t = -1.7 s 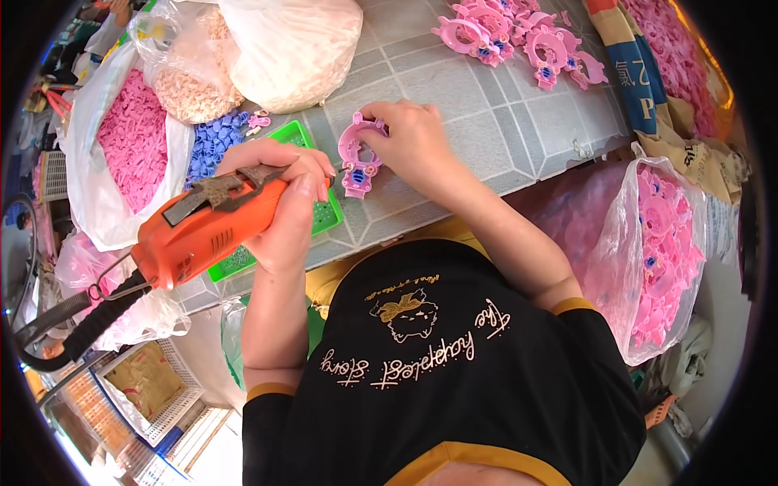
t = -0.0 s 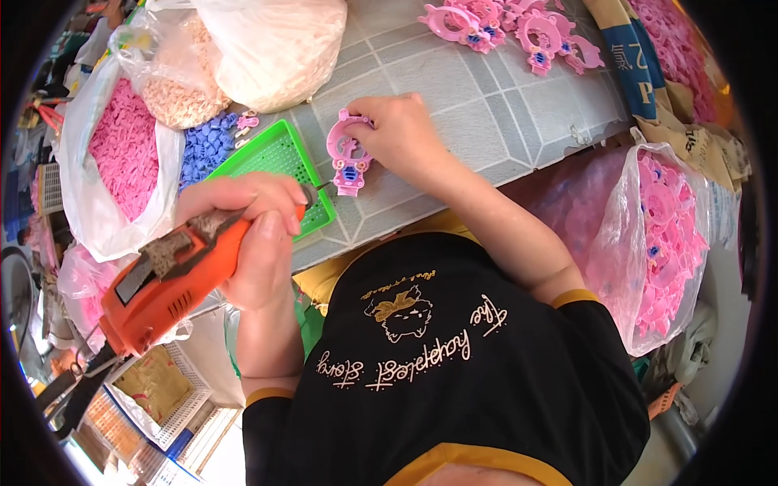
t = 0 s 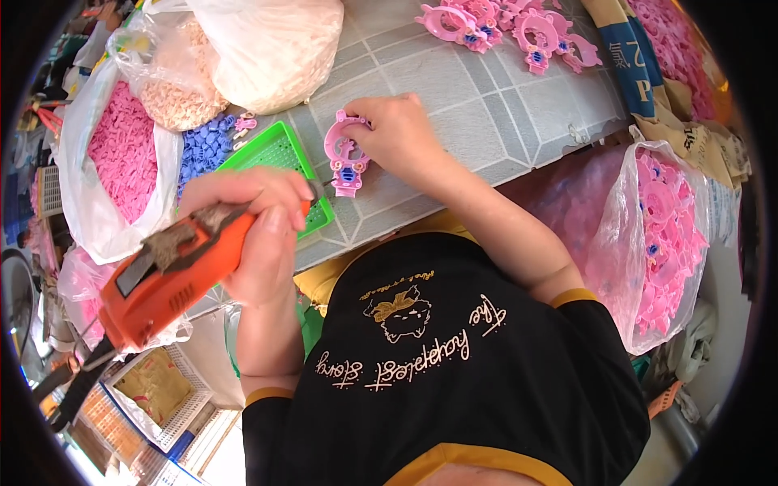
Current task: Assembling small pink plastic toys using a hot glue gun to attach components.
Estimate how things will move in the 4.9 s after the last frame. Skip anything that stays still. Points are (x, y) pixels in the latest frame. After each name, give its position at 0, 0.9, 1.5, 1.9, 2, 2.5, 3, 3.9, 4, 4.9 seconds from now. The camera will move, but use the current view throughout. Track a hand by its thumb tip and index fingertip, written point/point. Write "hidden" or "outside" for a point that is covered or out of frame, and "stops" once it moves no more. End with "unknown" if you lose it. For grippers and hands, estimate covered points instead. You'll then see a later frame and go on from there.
orange electric screwdriver: (180, 270) (245, 204) (185, 264) (170, 319) (169, 322) (170, 332) (172, 330) (178, 283) (186, 262) (249, 204)
pink ring-shaped plastic toy: (348, 153) (349, 142) (348, 150) (344, 150) (344, 150) (344, 150) (344, 150) (344, 150) (344, 150) (346, 133)
left hand: (274, 204)/(239, 177) (342, 165)/(326, 136) (286, 200)/(248, 168) (248, 256)/(205, 230) (251, 261)/(208, 234) (262, 268)/(212, 237) (267, 268)/(221, 238) (267, 218)/(234, 191) (279, 203)/(247, 172) (346, 169)/(332, 145)
right hand: (347, 127)/(350, 118) (348, 128)/(349, 120) (344, 131)/(345, 110) (345, 200)/(347, 175) (345, 200)/(347, 179) (345, 189)/(341, 175) (346, 188)/(339, 176) (363, 137)/(357, 103) (361, 120)/(366, 90) (349, 128)/(355, 127)

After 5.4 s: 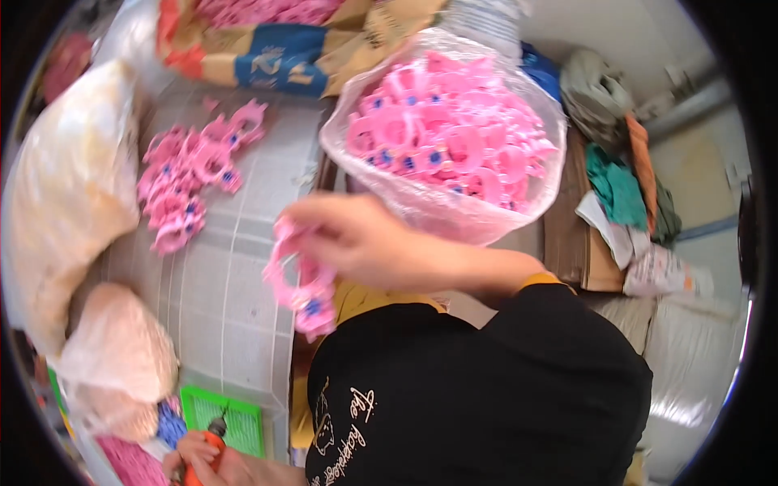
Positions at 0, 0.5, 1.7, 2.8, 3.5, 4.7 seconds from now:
orange electric screwdriver: (204, 459) (208, 442) outside (190, 484) (192, 464) (193, 474)
pink ring-shaped plastic toy: (215, 166) (215, 166) (239, 259) (226, 356) (227, 357) (232, 358)
left hand: (190, 457)/(192, 455) (183, 449)/(196, 446) (205, 455)/(188, 457) (191, 441)/(166, 436) (196, 412)/(175, 412) (193, 427)/(175, 432)
right hand: (305, 232)/(293, 222) (531, 94)/(536, 84) (222, 251)/(218, 237) (205, 350)/(199, 338) (210, 349)/(204, 338) (213, 351)/(202, 344)

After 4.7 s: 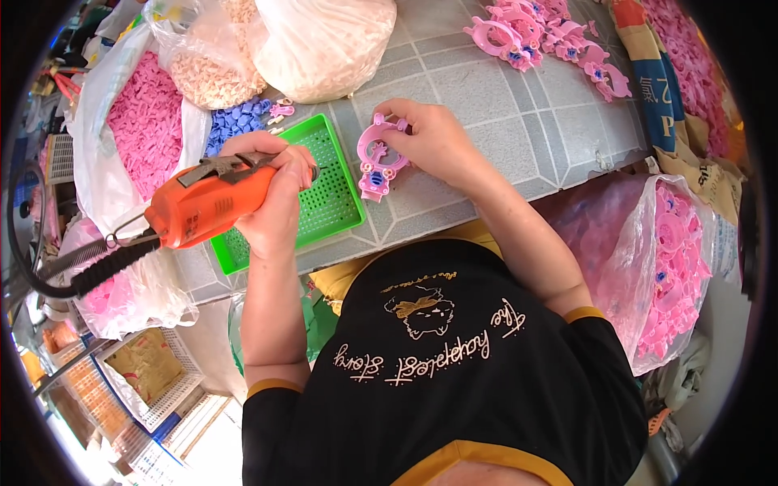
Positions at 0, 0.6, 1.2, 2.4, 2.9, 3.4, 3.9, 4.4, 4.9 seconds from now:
orange electric screwdriver: (216, 199) (230, 242) (297, 190) (304, 194) (234, 254) (194, 247) (209, 262) (206, 280) (237, 230)
pink ring-shaped plastic toy: (608, 78) (608, 78) (608, 78) (608, 78) (608, 78) (591, 102) (428, 144) (392, 150) (387, 152)
left hand: (293, 160)/(268, 141) (343, 193)/(312, 162) (401, 179)/(386, 156) (279, 165)/(293, 151) (313, 221)/(292, 184) (262, 204)/(242, 176) (278, 225)/(255, 205) (273, 236)/(255, 206) (334, 184)/(308, 155)
right hand: (388, 133)/(382, 116) (388, 134)/(377, 116) (385, 133)/(375, 117) (709, 312)/(715, 327) (631, 95)/(644, 100) (598, 95)/(607, 97) (436, 124)/(444, 109) (403, 126)/(402, 108) (401, 127)/(399, 112)

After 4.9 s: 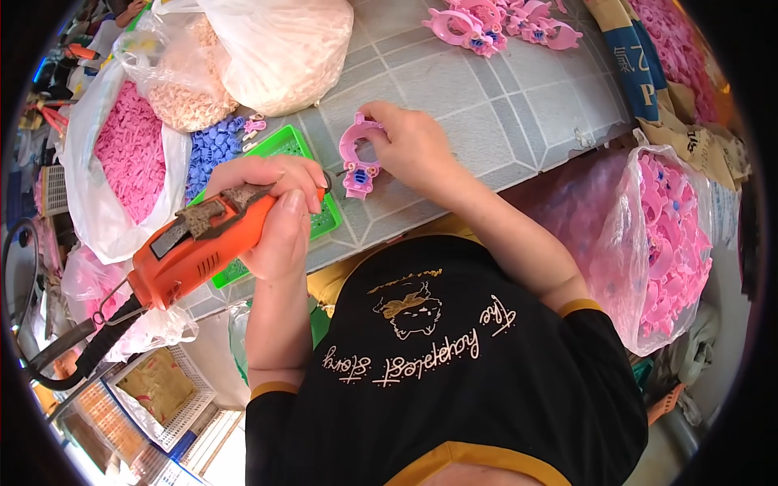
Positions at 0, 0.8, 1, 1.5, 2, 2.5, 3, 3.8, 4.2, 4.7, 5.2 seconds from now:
orange electric screwdriver: (207, 243) (243, 188) (190, 234) (182, 248) (176, 273) (239, 235) (259, 199) (312, 201) (301, 204) (204, 277) (171, 268)
pink ring-shaped plastic toy: (361, 154) (362, 156) (361, 154) (367, 153) (364, 154) (358, 154) (356, 148) (699, 300) hidden hidden hidden
pink ring-shaped plastic toy: (553, 34) (553, 34) (553, 34) (553, 34) (553, 34) (553, 34) (553, 34) (553, 34) (553, 34) (553, 34) (554, 60)
left hand: (291, 192)/(263, 168) (335, 161)/(324, 139) (281, 182)/(249, 152) (241, 202)/(213, 189) (236, 211)/(209, 199) (345, 184)/(318, 160) (356, 167)/(344, 137) (245, 191)/(266, 211) (256, 183)/(271, 200) (283, 239)/(261, 207) (221, 225)/(197, 214)
right hand: (369, 129)/(366, 114) (368, 129)/(365, 113) (368, 129)/(364, 112) (372, 130)/(370, 110) (371, 129)/(370, 112) (368, 129)/(365, 113) (363, 130)/(362, 116) (712, 309)/(717, 300) (664, 330)/(680, 314) (578, 56)/(596, 43) (564, 54)/(565, 47)

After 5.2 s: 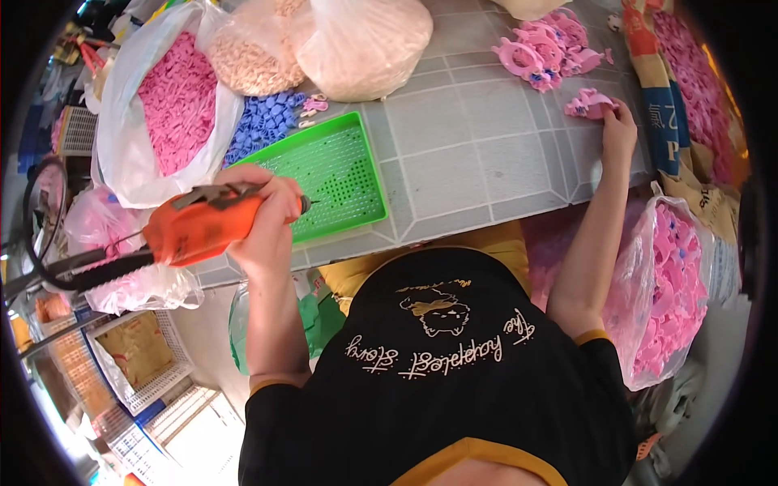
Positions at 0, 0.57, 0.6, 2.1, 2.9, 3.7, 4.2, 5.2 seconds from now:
orange electric screwdriver: (213, 224) (221, 237) (221, 237) (248, 212) (258, 232) (354, 176) (302, 200) (398, 179)
pink ring-shaped plastic toy: (591, 106) (434, 155) (430, 156) (403, 161) (401, 162) (408, 137) (472, 163) (653, 366)
left hand: (278, 192)/(256, 175) (287, 204)/(266, 186) (288, 204)/(266, 187) (350, 174)/(328, 148) (345, 195)/(326, 171) (437, 176)/(429, 157) (305, 183)/(307, 184) (353, 147)/(363, 172)
right hand: (602, 102)/(603, 95) (448, 135)/(448, 114) (441, 135)/(441, 114) (411, 137)/(411, 126) (411, 137)/(412, 126) (410, 140)/(412, 130) (516, 163)/(518, 140) (653, 368)/(661, 352)

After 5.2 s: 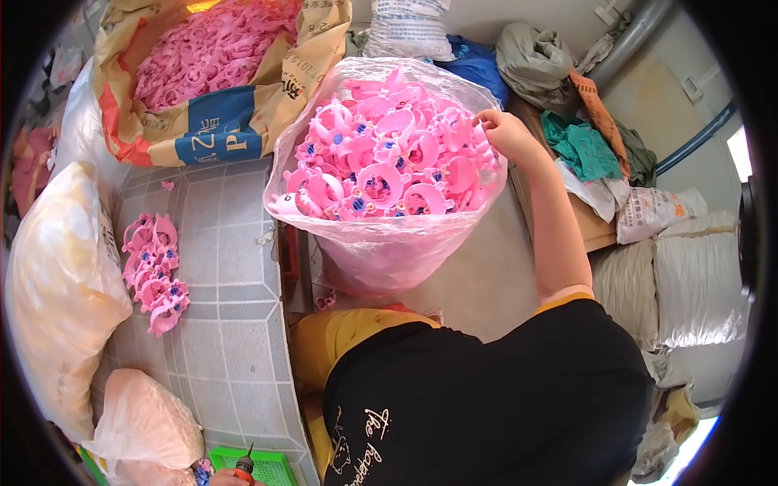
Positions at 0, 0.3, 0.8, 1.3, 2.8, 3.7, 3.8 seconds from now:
orange electric screwdriver: (241, 471) outside outside outside outside outside outside
pink ring-shaped plastic toy: (168, 311) (168, 311) (168, 311) (160, 311) (249, 420) stops
left hand: outside outside outside outside (236, 484)/outside outside outside
right hand: (487, 139)/(470, 126) (433, 121)/(428, 94) (267, 257)/(243, 232) (154, 309)/(143, 302) (232, 411)/(223, 409) stops

